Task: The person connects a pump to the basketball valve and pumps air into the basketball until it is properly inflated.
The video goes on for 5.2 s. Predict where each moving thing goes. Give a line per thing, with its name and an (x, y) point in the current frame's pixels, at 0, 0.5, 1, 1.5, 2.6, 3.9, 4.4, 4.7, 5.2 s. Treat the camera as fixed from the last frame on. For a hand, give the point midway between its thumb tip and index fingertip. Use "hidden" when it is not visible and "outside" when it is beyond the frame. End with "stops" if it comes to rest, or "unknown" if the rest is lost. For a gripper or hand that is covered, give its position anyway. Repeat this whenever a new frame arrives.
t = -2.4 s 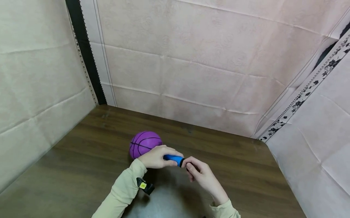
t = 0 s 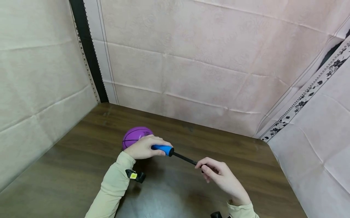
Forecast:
purple basketball: (138, 142) (144, 143) (145, 144) (139, 142) (146, 144) (147, 145) (144, 143) (139, 141) (147, 144)
blue hand pump: (166, 150) (173, 156) (174, 159) (166, 150) (175, 159) (178, 159) (174, 156) (166, 149) (179, 158)
left hand: (168, 151) (177, 158) (178, 162) (170, 151) (179, 161) (181, 160) (176, 157) (169, 151) (181, 159)
right hand: (198, 168) (184, 166) (182, 169) (201, 168) (183, 167) (185, 164) (189, 167) (200, 165) (189, 164)

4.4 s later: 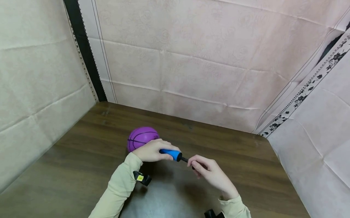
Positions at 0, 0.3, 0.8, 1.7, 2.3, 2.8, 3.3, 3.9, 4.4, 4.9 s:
blue hand pump: (173, 154) (165, 147) (178, 156) (166, 148) (174, 155) (176, 158) (166, 148) (175, 157) (176, 158) (165, 148)
left hand: (176, 155) (168, 149) (181, 157) (170, 149) (177, 156) (179, 159) (170, 150) (179, 158) (178, 159) (167, 149)
right hand: (189, 165) (199, 163) (188, 162) (197, 162) (187, 162) (184, 165) (199, 163) (186, 163) (185, 166) (199, 163)

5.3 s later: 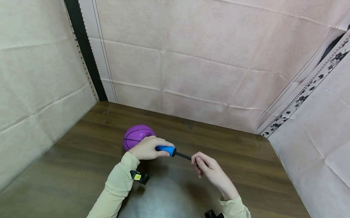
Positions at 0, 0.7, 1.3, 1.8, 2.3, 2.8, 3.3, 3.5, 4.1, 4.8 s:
purple basketball: (139, 140) (146, 142) (139, 139) (143, 140) (147, 142) (143, 139) (146, 141) (148, 141) (141, 139) (147, 141)
blue hand pump: (168, 150) (174, 157) (166, 148) (171, 151) (177, 156) (171, 149) (178, 154) (180, 155) (169, 147) (179, 156)
left hand: (171, 151) (178, 160) (170, 150) (175, 153) (181, 158) (175, 150) (181, 156) (183, 157) (173, 148) (182, 156)
right hand: (192, 162) (182, 167) (200, 164) (183, 160) (186, 163) (207, 160) (191, 158) (189, 158) (204, 156) (191, 159)

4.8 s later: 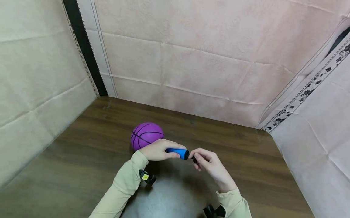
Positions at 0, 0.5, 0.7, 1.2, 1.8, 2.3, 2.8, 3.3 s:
blue hand pump: (179, 153) (172, 146) (179, 152) (171, 144) (179, 150) (170, 143) (179, 149) (181, 149)
left hand: (182, 153) (176, 147) (181, 153) (175, 146) (183, 152) (174, 144) (183, 151) (176, 145)
right hand: (192, 156) (200, 156) (188, 158) (205, 155) (187, 155) (208, 152) (189, 149) (185, 152)

